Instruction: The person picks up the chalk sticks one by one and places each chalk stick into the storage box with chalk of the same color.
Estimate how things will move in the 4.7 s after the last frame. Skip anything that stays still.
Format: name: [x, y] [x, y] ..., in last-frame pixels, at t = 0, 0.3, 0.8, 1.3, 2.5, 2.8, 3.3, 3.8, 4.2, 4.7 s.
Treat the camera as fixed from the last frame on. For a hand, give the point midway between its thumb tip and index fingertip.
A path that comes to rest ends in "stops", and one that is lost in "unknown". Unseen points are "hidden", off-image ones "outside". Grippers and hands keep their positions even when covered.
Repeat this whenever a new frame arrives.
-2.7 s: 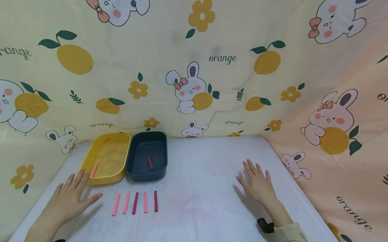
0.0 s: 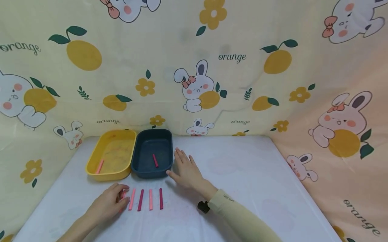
pink chalk stick: [122, 196] [122, 197] [122, 197] [122, 197] [122, 179] [118, 166] [116, 155] [118, 158] [119, 162] [120, 164]
left hand: [134, 195] [133, 197] [132, 197] [131, 196] [128, 172] [124, 159] [121, 150] [125, 153] [126, 158] [127, 159]

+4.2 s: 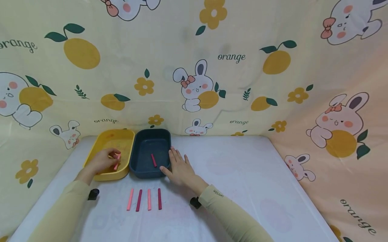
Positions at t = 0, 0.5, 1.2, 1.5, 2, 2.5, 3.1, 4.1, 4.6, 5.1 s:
left hand: [124, 158] [125, 159] [125, 159] [125, 159] [124, 153] [123, 151] [128, 163] [137, 191] [140, 194] [141, 194]

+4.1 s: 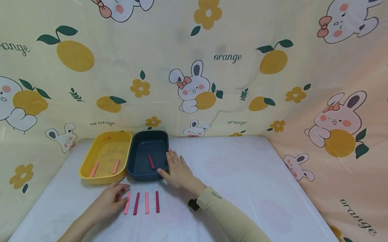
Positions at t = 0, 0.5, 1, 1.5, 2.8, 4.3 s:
pink chalk stick: [127, 204] [129, 203] [130, 203] [130, 203] [127, 197] [106, 162]
left hand: [134, 194] [137, 197] [138, 197] [138, 197] [135, 190] [110, 155]

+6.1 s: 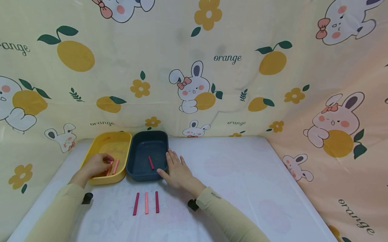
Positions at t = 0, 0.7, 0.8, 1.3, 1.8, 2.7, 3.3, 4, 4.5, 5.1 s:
left hand: [116, 163] [116, 162] [116, 162] [117, 159] [122, 164] [139, 187] [144, 196] [145, 199] [144, 199] [143, 196]

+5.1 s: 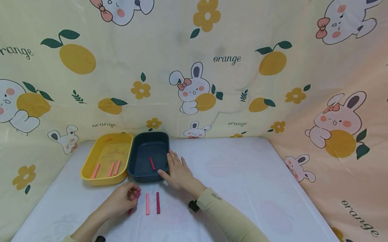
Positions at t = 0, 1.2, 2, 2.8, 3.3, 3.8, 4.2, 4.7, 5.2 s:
dark red chalk stick: [135, 202] [142, 171] [150, 157] [157, 157] [157, 160] stops
left hand: [143, 197] [148, 164] [155, 152] [161, 152] stops

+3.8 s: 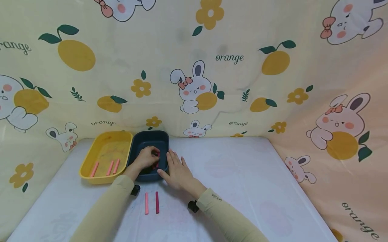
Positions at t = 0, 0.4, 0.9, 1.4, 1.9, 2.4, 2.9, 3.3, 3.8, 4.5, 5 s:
left hand: [163, 155] [163, 155] [163, 154] [162, 152] [157, 160] [154, 176] [151, 192] [151, 198] [153, 200] stops

